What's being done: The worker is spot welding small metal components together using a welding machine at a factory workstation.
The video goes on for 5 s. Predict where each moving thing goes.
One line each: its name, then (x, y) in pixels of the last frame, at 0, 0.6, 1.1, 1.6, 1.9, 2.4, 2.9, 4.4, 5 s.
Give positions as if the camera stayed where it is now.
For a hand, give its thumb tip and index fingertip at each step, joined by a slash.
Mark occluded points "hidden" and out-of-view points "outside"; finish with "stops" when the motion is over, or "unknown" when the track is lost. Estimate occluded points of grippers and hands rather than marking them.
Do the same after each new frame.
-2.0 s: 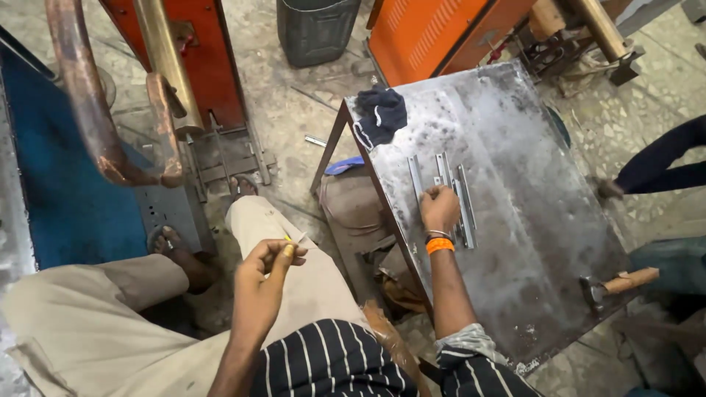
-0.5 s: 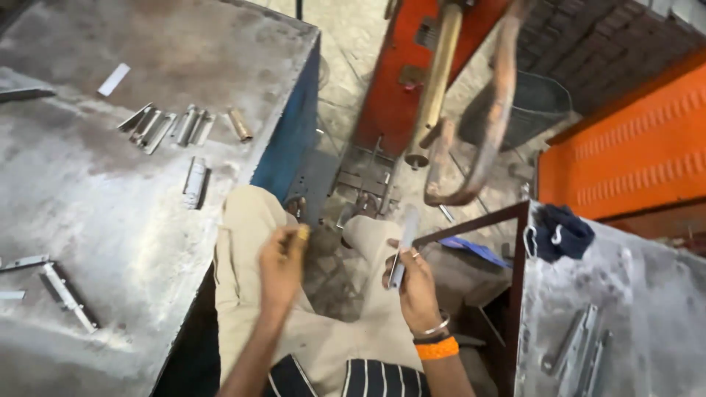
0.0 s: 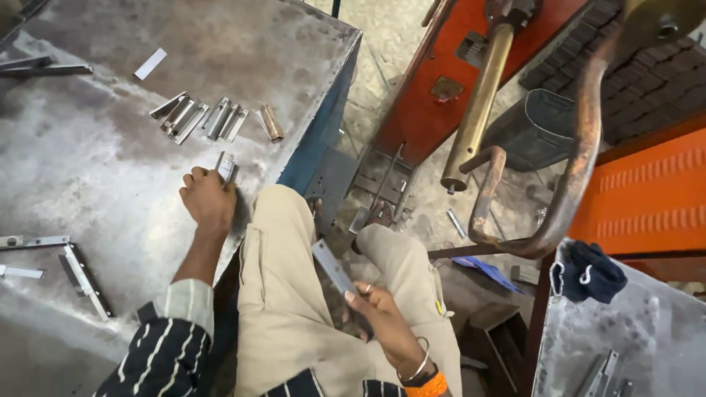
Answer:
long steel channel strip: (341, 285) (353, 266) (391, 268) (391, 270) (402, 272) (416, 274) (421, 275) (493, 273) (508, 219)
short steel hinge sleeve: (225, 169) (275, 200) (372, 265) (397, 284) hidden hidden hidden hidden hidden
left hand: (230, 186)/(219, 181) (281, 209)/(273, 192) (370, 264)/(376, 253) (389, 278)/(403, 259) (398, 284)/(418, 264) (418, 294)/(438, 274) (417, 288)/(437, 271) (490, 275)/(504, 265) (494, 275)/(483, 231)
right hand: (349, 296)/(341, 296) (360, 287)/(351, 279) (390, 291)/(400, 267) (397, 317)/(402, 280) (406, 317)/(413, 290) (416, 316)/(423, 291) (419, 316)/(427, 292) (482, 316)/(494, 293) (486, 268)/(506, 232)

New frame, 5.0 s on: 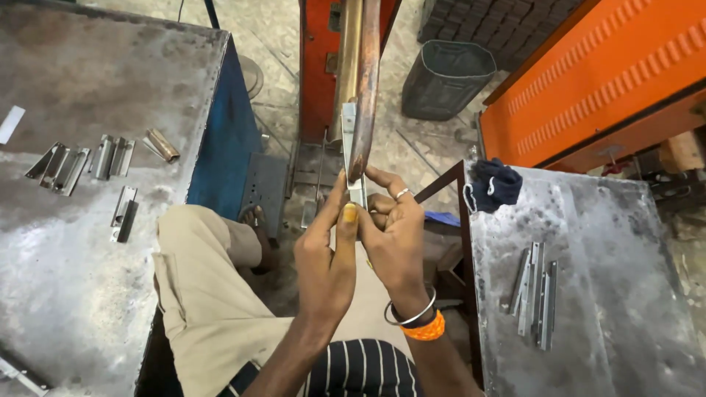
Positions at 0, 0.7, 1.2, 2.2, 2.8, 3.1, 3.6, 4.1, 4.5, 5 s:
long steel channel strip: (353, 157) (357, 180) (204, 256) (337, 200) (346, 203) (350, 201) (206, 250) outside stops
left hand: (349, 209)/(338, 176) (362, 239)/(348, 200) (209, 246)/(242, 226) (323, 205)/(361, 218) (334, 205)/(368, 219) (329, 204)/(379, 211) (227, 261)/(199, 246) (35, 336)/outside (335, 259)/(332, 251) (388, 267)/(387, 269)
right hand: (353, 207)/(362, 170) (360, 230)/(373, 194) (251, 295)/(252, 264) (346, 263)/(358, 242) (347, 259)/(361, 237) (351, 258)/(363, 230) (267, 298)/(276, 278) (266, 302)/(268, 288) (399, 264)/(403, 265) (507, 268)/(519, 273)

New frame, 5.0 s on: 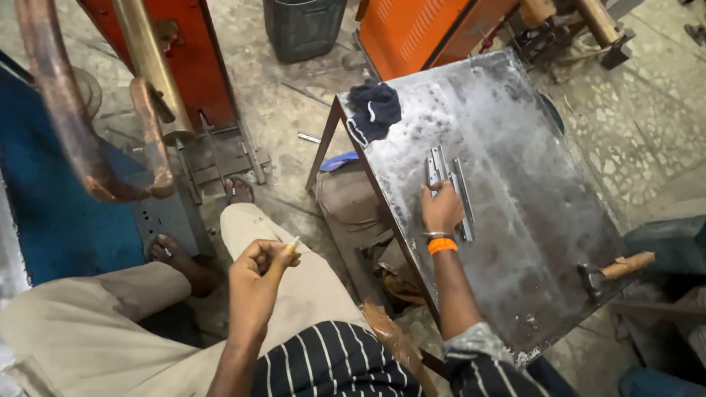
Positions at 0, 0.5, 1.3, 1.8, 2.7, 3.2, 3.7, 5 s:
long steel channel strip: (432, 176) (403, 203) (174, 270) (170, 248) (132, 258) (158, 281) (154, 256) (151, 259)
short steel hinge sleeve: hidden hidden outside outside (33, 343) (93, 315) (65, 310) hidden
left hand: (287, 248)/(290, 249) (283, 249)/(289, 247) (154, 266)/(194, 248) outside (92, 303)/(71, 290) (140, 275)/(145, 251) (145, 280)/(171, 254) (137, 281)/(170, 247)
right hand: (424, 187)/(436, 187) (407, 181)/(409, 182) (177, 303)/(165, 276) (182, 263)/(186, 260) (144, 285)/(146, 263) (166, 304)/(161, 270) (180, 286)/(179, 257) (193, 287)/(182, 260)

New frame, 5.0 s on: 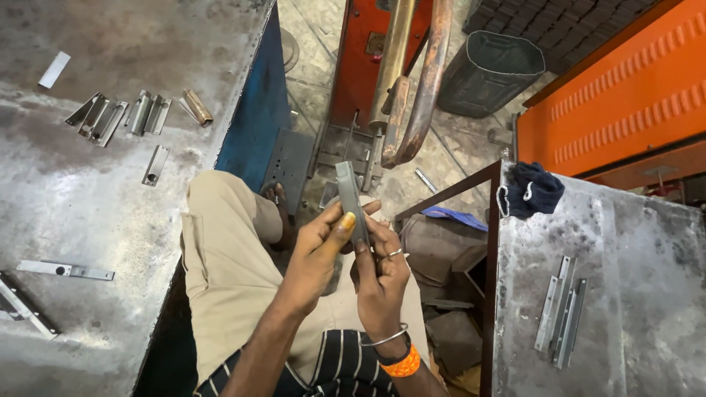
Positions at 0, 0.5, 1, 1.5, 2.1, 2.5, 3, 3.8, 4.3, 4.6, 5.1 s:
long steel channel strip: (353, 206) (353, 206) (352, 205) (355, 206) (359, 207) (363, 208) (416, 197) (416, 183) (421, 138) (415, 140) (413, 173)
left hand: (351, 217)/(373, 205) (353, 217)/(373, 204) (351, 210)/(374, 203) (347, 208)/(367, 197) (354, 212)/(372, 198) (358, 215)/(375, 200) (405, 200)/(425, 191) (403, 179)/(425, 180) (394, 197)/(394, 170) (397, 204)/(395, 168) (401, 242)/(395, 201)
right hand: (360, 244)/(364, 219) (360, 246)/(365, 221) (361, 243)/(364, 219) (362, 249)/(366, 219) (364, 250)/(366, 219) (366, 252)/(369, 222) (407, 235)/(417, 206) (404, 236)/(423, 187) (397, 200)/(415, 160) (394, 200)/(408, 165) (397, 230)/(411, 190)

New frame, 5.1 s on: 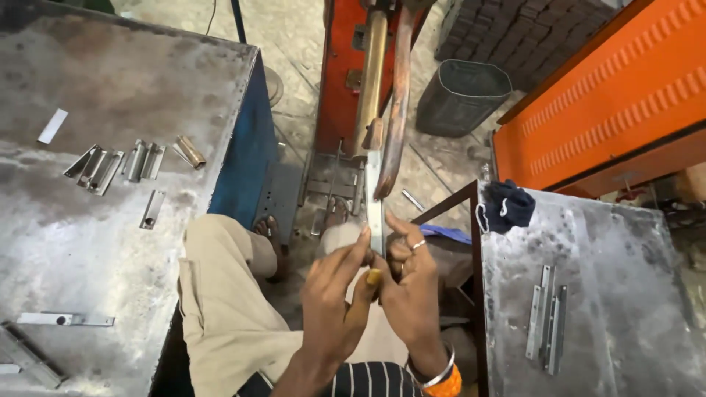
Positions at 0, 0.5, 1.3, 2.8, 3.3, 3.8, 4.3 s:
long steel channel strip: (375, 204) (356, 228) outside hidden hidden (62, 349) (62, 349)
short steel hinge sleeve: hidden hidden outside hidden hidden (41, 350) (41, 350)
long steel channel strip: (533, 322) (533, 322) hidden (531, 272) (374, 242) (298, 248) (339, 241)
left hand: (375, 268)/(366, 228) (324, 254)/(328, 228) (31, 339)/outside (357, 258)/(361, 258) (349, 248)/(370, 235) (304, 250)/(315, 228) (293, 286)/(281, 245)
right hand: (373, 254)/(383, 215) (358, 282)/(372, 241) (284, 307)/(286, 290) (522, 279)/(528, 283) (368, 257)/(376, 254) (329, 260)/(321, 267) (342, 229)/(332, 232)

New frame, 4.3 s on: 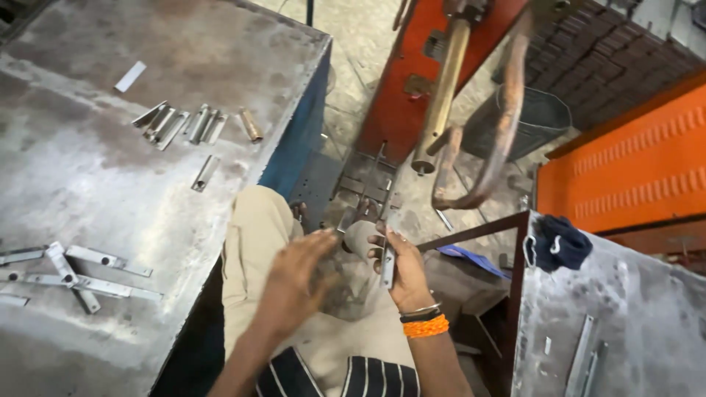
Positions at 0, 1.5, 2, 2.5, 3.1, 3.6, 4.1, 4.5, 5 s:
long steel channel strip: (390, 245) (345, 251) (341, 243) (345, 237) (365, 233) (378, 235) (377, 233) (372, 232) (398, 244)
short steel hinge sleeve: (205, 173) (213, 226) (314, 226) (328, 230) hidden hidden hidden hidden hidden
left hand: (336, 281)/(333, 237) (212, 232)/(204, 221) (320, 239)/(318, 226) (333, 244)/(345, 237) (362, 238)/(380, 234) (377, 246)/(401, 240) (373, 241)/(395, 237) (366, 234)/(382, 219) (397, 257)/(414, 239)
right hand: (388, 232)/(376, 233) (344, 260)/(332, 256) (332, 262)/(344, 234) (352, 269)/(357, 239) (373, 274)/(375, 257) (386, 277)/(387, 267) (386, 274)/(388, 262) (374, 277)/(381, 258) (398, 285)/(401, 276)

